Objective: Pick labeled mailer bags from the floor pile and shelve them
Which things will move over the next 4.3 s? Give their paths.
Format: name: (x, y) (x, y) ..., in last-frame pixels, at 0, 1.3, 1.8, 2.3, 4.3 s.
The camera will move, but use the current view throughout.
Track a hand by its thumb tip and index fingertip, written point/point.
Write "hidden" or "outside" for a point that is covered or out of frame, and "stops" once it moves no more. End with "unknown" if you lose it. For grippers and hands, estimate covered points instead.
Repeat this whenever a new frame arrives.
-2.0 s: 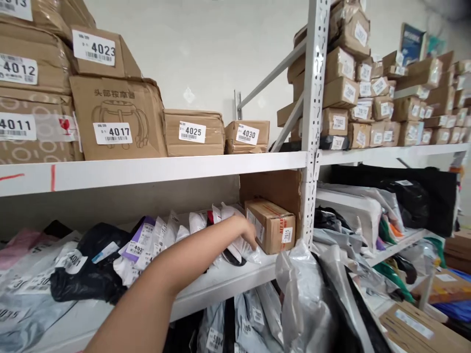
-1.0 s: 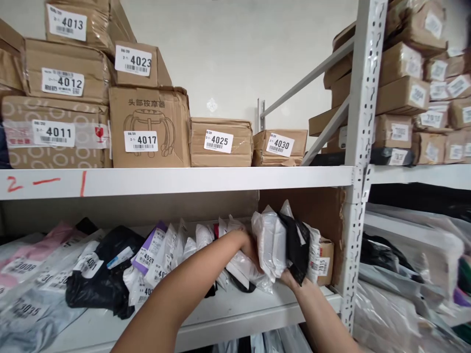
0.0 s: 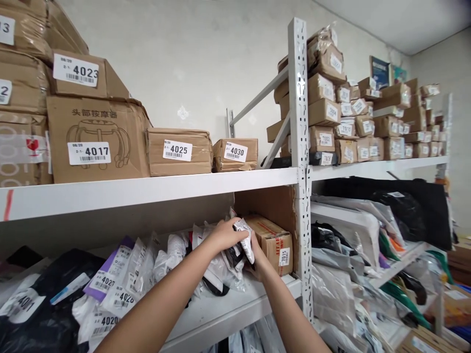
left hand: (246, 232)/(241, 219) (228, 256)/(217, 239) (237, 275)/(221, 245) (219, 270)/(221, 260) unknown

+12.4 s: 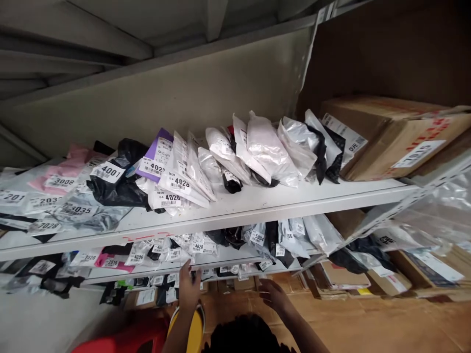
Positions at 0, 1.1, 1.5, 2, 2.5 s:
small white mailer bag: hidden (182, 242) (182, 242) (170, 246) (178, 251)
left hand: (195, 267)/(190, 260) (156, 246)/(158, 240) (171, 255)/(175, 240) (169, 252)/(168, 248) (171, 240)/(173, 240)
right hand: (261, 281)/(260, 284) (207, 289)/(211, 289) (209, 294)/(213, 294) (172, 246)/(167, 244) (182, 243)/(182, 241)

